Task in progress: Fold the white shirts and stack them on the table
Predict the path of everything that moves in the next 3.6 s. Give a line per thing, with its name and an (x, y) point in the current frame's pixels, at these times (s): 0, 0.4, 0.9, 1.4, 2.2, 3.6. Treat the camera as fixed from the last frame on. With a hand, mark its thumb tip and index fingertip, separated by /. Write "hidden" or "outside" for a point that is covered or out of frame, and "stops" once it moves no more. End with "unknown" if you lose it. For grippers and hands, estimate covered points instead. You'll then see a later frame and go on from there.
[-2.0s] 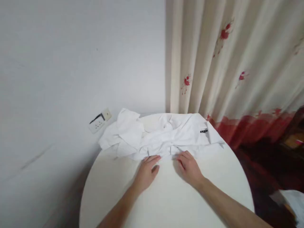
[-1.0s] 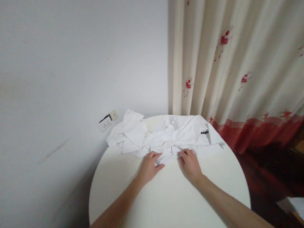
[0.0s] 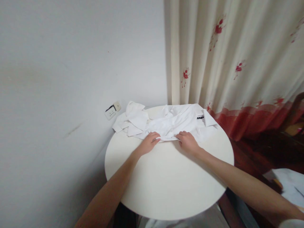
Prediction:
white long-sleeved button shirt: (171, 127) (174, 134) (178, 146) (175, 149) (173, 155) (172, 153)
left hand: (160, 138)/(161, 141) (164, 158)/(165, 160) (144, 157)/(150, 146) (123, 162)/(128, 162) (150, 124)/(150, 124) (165, 116)/(164, 116)
right hand: (181, 141)/(176, 140) (195, 157)/(185, 155) (202, 169)/(191, 169) (204, 184)/(194, 189) (191, 115)/(189, 118) (173, 110)/(173, 112)

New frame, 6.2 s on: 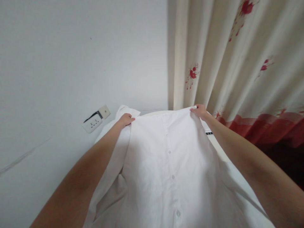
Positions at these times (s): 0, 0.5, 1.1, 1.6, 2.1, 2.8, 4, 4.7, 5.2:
white long-sleeved button shirt: (172, 174) (172, 175) (173, 181) (176, 199) (179, 224) (178, 198) (182, 217) outside (177, 216)
left hand: (135, 117)/(132, 119) (168, 140)/(168, 132) (167, 158)/(167, 145) outside/(174, 201) outside outside outside outside outside
right hand: (188, 110)/(191, 110) (167, 134)/(166, 127) (173, 155)/(170, 144) (186, 224)/(179, 187) outside outside outside outside outside

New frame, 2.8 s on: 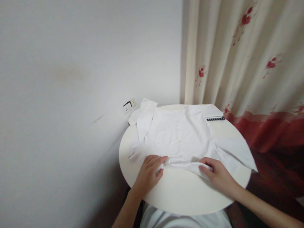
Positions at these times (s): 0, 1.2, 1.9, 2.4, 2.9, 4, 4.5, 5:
white long-sleeved button shirt: (180, 141) (181, 148) (181, 150) stops
left hand: (160, 168)/(168, 159) (156, 190)/(164, 180) (159, 181)/(165, 178) (144, 171)/(149, 163) (142, 163)/(145, 163) (143, 146)/(146, 141) (141, 125)/(140, 122) (151, 115)/(154, 104)
right hand: (199, 165)/(199, 170) (216, 176)/(212, 176) (216, 171)/(208, 168) (194, 185)/(180, 172) (193, 182)/(181, 172) (199, 165)/(196, 152) (199, 165)/(195, 152) (190, 142)/(187, 135)

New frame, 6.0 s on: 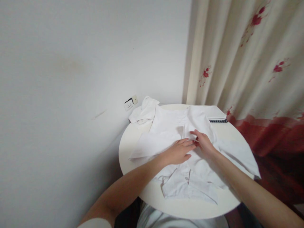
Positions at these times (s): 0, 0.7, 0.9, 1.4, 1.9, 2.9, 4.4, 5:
left hand: (191, 155)/(197, 148) (192, 154)/(193, 147) (191, 152)/(193, 144) (149, 133)/(150, 129) (148, 166)/(145, 153) (148, 164)/(153, 162) (145, 137)/(145, 137) (149, 151)/(149, 142)
right hand: (194, 130)/(190, 132) (194, 132)/(192, 134) (195, 131)/(193, 133) (209, 104)/(205, 102) (207, 102)/(205, 101) (205, 107)/(205, 102) (210, 111)/(209, 109) (209, 126)/(210, 121)

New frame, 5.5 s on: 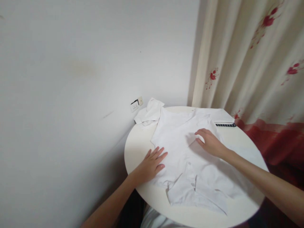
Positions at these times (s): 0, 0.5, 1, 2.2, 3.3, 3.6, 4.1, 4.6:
left hand: (163, 165)/(168, 154) (163, 153)/(164, 143) (162, 147)/(160, 138) (164, 150)/(164, 141) (163, 151)/(164, 142) (163, 151)/(164, 142) (180, 149)/(184, 142) (229, 154)/(229, 142)
right hand: (197, 139)/(194, 135) (187, 145)/(184, 137) (187, 146)/(185, 138) (188, 130)/(186, 125) (191, 145)/(184, 138) (232, 131)/(227, 130) (254, 162)/(252, 161) (263, 170)/(257, 169)

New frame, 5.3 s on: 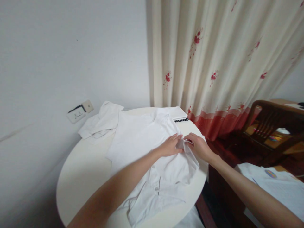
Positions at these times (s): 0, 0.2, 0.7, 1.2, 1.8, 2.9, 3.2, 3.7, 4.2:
left hand: (184, 152)/(184, 137) (184, 150)/(185, 138) (178, 146)/(184, 142) (183, 145)/(185, 138) (170, 136)/(172, 132) (171, 133)/(168, 120) (134, 119)/(134, 112) (123, 124)/(122, 120) (126, 113)/(125, 111)
right hand: (188, 142)/(183, 142) (183, 144)/(181, 140) (206, 159)/(201, 147) (212, 135)/(207, 130) (192, 138)/(190, 134) (184, 124)/(182, 123) (187, 129)/(185, 131) (181, 136)/(177, 134) (191, 162)/(189, 166)

